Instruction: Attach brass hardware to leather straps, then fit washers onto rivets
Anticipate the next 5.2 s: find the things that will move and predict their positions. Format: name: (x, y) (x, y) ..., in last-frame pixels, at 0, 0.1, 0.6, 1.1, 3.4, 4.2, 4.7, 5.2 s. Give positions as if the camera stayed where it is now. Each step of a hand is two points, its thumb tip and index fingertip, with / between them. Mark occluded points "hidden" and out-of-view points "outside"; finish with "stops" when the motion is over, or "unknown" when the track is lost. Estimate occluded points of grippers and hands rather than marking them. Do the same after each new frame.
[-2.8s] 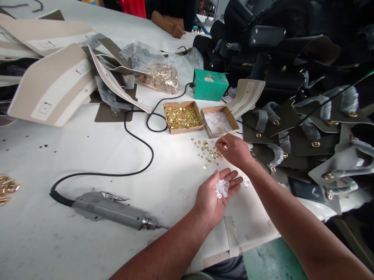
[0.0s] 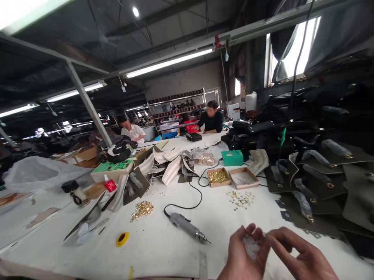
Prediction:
handful of clear plastic washers: (251, 247) (238, 235) (249, 237) (242, 221) hidden hidden (245, 226) (245, 225)
left hand: (245, 224)/(249, 227) (235, 221)/(237, 221) (249, 221)/(254, 224) (243, 210)/(250, 212) unknown
right hand: (270, 245)/(271, 250) (269, 247)/(269, 250) (252, 197)/(254, 202) (242, 188)/(242, 190) unknown

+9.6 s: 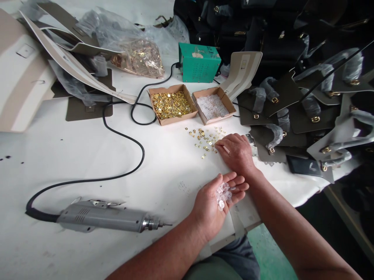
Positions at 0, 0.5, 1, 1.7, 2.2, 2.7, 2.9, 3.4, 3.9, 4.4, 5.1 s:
right hand: (218, 144)/(217, 146) (220, 147)/(217, 148) (220, 146)/(220, 145) (238, 188)/(234, 191) (236, 176)/(236, 176) (238, 176)/(241, 178) (236, 177)/(240, 179) (236, 174)/(234, 176) (227, 141)/(227, 144) (221, 136)/(220, 140) (221, 135)/(219, 137)

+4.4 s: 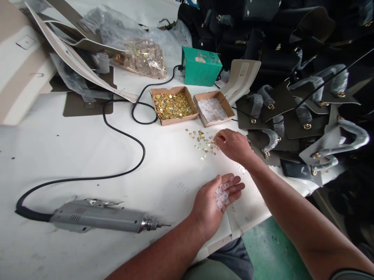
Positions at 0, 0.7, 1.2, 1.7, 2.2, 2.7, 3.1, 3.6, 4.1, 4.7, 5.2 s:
right hand: (220, 139)/(219, 143) (220, 137)/(218, 140) (222, 145)/(220, 146) (224, 146)/(223, 148) (238, 172)/(236, 172) (235, 162)/(234, 166) (220, 141)/(219, 146) (218, 142)/(218, 143) (227, 161)/(225, 161) (233, 182)/(229, 182) (217, 140)/(216, 144)

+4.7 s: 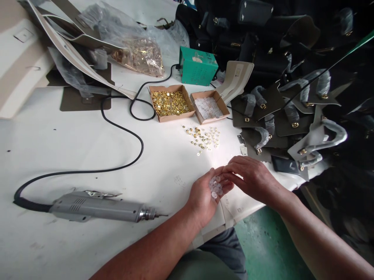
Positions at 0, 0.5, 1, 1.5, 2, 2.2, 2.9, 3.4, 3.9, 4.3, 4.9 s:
right hand: (227, 174)/(223, 175) (213, 137)/(211, 140) (210, 137)/(210, 140) (211, 137)/(211, 139) (211, 136)/(211, 139) (211, 136)/(211, 140) (214, 134)/(214, 138) (225, 182)/(219, 181) (221, 153)/(220, 157) (212, 133)/(211, 136) (211, 136)/(212, 141)

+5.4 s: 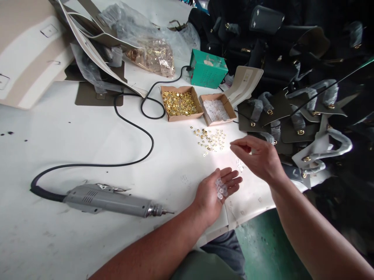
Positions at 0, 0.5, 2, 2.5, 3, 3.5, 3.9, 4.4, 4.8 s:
handful of clear plastic washers: (221, 188) (222, 188) (222, 190) (222, 190) (222, 189) (222, 189) (228, 202) stops
left hand: (221, 170)/(232, 171) (221, 171)/(232, 171) (221, 170)/(235, 172) (221, 170)/(235, 172) (222, 170)/(231, 171) (222, 170)/(231, 171) (230, 182)/(245, 188) (229, 181)/(246, 189) (229, 179)/(244, 185)
right hand: (233, 150)/(230, 150) (240, 186)/(235, 182) (218, 147)/(215, 149) (219, 148)/(216, 149) (235, 185)/(230, 181) (233, 181)/(230, 182) (214, 154)/(212, 154) (211, 157)/(208, 157) (216, 155)/(214, 155)

